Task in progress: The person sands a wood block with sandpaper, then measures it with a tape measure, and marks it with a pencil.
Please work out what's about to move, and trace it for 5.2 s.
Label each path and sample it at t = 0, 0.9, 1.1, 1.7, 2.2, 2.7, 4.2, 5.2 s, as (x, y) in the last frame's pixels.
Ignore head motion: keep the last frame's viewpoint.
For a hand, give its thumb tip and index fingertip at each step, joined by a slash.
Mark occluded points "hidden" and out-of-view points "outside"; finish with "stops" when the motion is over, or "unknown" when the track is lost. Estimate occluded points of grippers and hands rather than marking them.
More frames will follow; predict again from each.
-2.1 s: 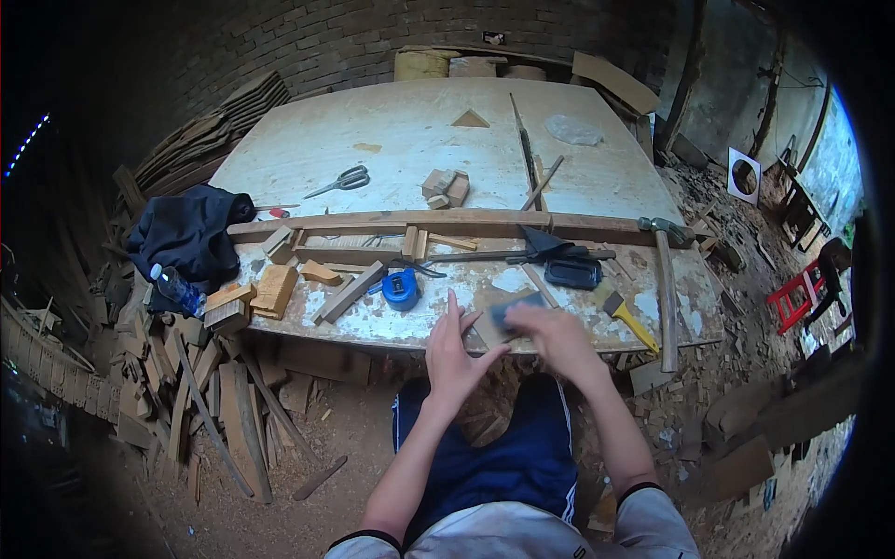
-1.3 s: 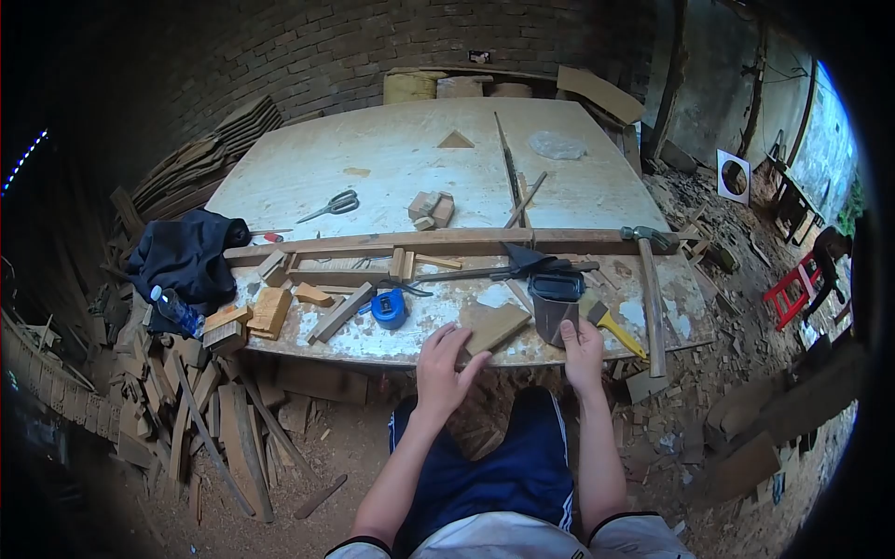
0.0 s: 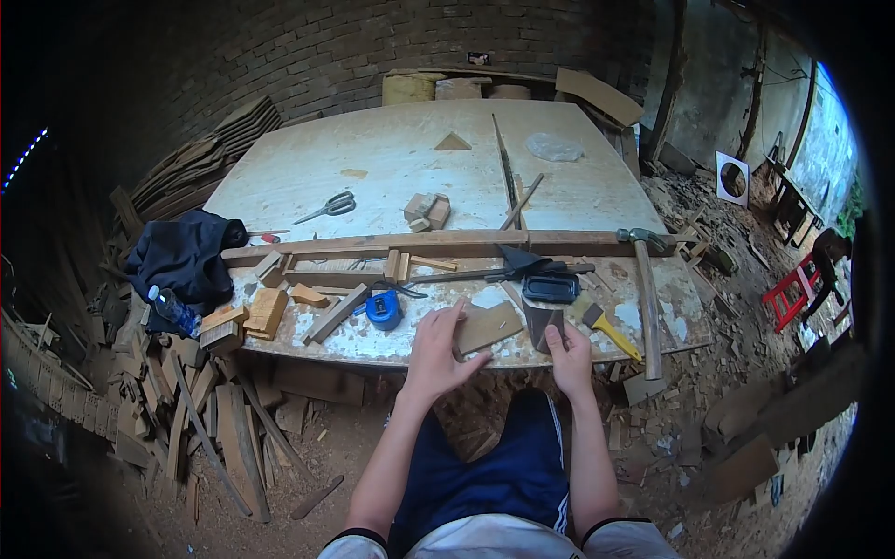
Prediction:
dark sandpaper sheet: (544, 326) (500, 424) (499, 433) (499, 433) (497, 373) (493, 315) (485, 326) (472, 327)
flat rectangular wood block: (488, 327) (483, 327) (483, 327) (483, 327) (474, 329) (470, 328) (477, 321) (482, 316)
left hand: (484, 351)/(465, 298) (476, 424)/(476, 419) (477, 427)/(476, 421) (476, 428)/(474, 414) (475, 345)/(444, 292) (480, 349)/(432, 287) (476, 352)/(431, 289) (472, 350)/(432, 288)
right hand: (546, 326)/(540, 325) (499, 435)/(494, 419) (497, 444)/(491, 432) (495, 437)/(481, 421) (501, 340)/(494, 314) (488, 346)/(479, 324) (486, 353)/(471, 333) (482, 353)/(466, 333)

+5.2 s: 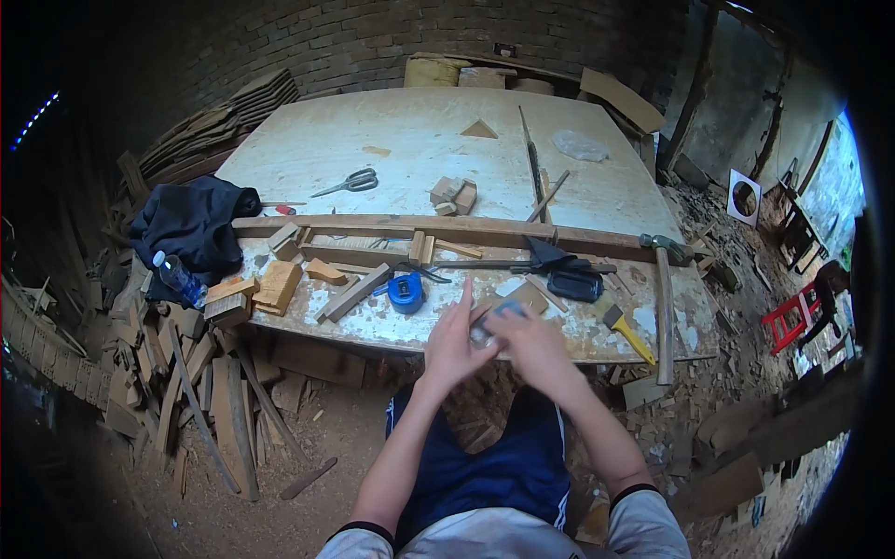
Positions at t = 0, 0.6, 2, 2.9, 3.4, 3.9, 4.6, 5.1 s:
dark sandpaper sheet: (499, 317) (524, 296) (507, 316) (519, 309) (508, 312) (488, 294) (474, 290) (469, 288)
left hand: (496, 341)/(462, 274) (495, 345)/(465, 277) (504, 345)/(462, 276) (496, 343)/(465, 276) (491, 343)/(489, 294) (471, 315)/(477, 295) (506, 328)/(494, 294) (509, 332)/(492, 301)
right hand: (507, 344)/(493, 323) (524, 319)/(520, 305) (504, 342)/(491, 322) (518, 334)/(505, 319) (493, 350)/(484, 332) (539, 326)/(548, 296) (536, 326)/(542, 303) (553, 325)/(557, 306)

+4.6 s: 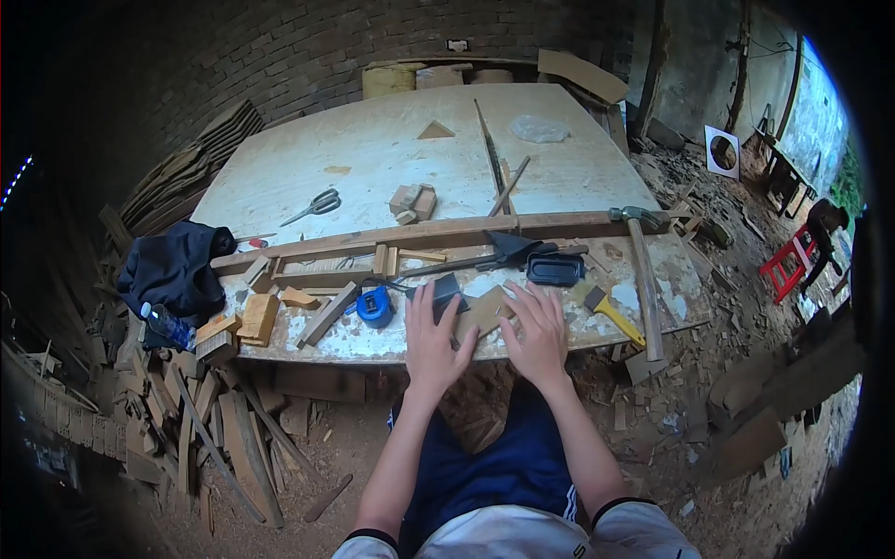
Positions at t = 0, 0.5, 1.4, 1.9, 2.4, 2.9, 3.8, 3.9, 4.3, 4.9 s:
dark sandpaper sheet: (439, 295) (435, 294) (401, 294) stops
flat rectangular wood block: (485, 313) (485, 313) (471, 309) (471, 310) (473, 310) (476, 311) (468, 315) (473, 310) (474, 309) (468, 302)
yellow-handled paintbrush: (606, 307) (606, 307) (583, 308) (479, 322) (480, 319) (485, 328) (487, 306) (478, 321) (504, 309) (508, 302)
left hand: (474, 328)/(457, 296) (479, 332)/(457, 304) (473, 329)/(443, 305) (477, 333)/(445, 311) (476, 334)/(446, 310) (476, 334)/(445, 310) (477, 332)/(447, 308) (477, 333)/(447, 310) (473, 328)/(449, 311) (463, 310)/(452, 305)
right hand: (505, 321)/(508, 298) (521, 318)/(521, 299) (591, 326)/(592, 311) (500, 334)/(482, 320) (495, 330)/(485, 324) (498, 346)/(489, 340) (489, 324)/(487, 317) (491, 332)/(482, 327) (517, 329)/(493, 318) (522, 323)/(502, 309)

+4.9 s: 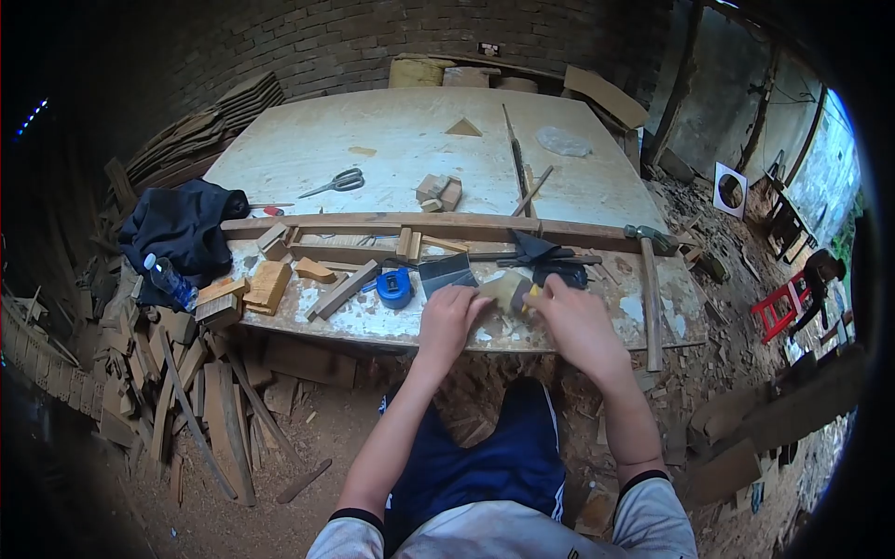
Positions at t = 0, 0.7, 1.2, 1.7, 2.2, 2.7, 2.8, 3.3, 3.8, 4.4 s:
flat rectangular wood block: (494, 292) (492, 287) (496, 277) (495, 278) (489, 280) (484, 276) (486, 274) (482, 274) (476, 277) (482, 283)
yellow-handled paintbrush: (533, 296) (520, 293) (514, 288) (519, 286) (524, 280) (528, 272) (497, 305) (493, 310) (533, 296) (539, 311)
left hand: (486, 299)/(475, 294) (485, 291)/(474, 288) (481, 295)/(475, 289) (479, 298)/(476, 288) (480, 298)/(476, 290) (473, 287)/(472, 280) (467, 284)/(465, 277) (461, 279)/(461, 274) (451, 272)/(454, 266) (473, 290)/(460, 269)
right hand: (545, 317)/(527, 302) (535, 312)/(518, 298) (527, 303)/(515, 292) (535, 300)/(522, 294) (533, 301)/(524, 294) (530, 290)/(523, 279) (509, 314)/(500, 300) (507, 326)/(502, 309) (538, 307)/(540, 291) (608, 327)/(613, 311)

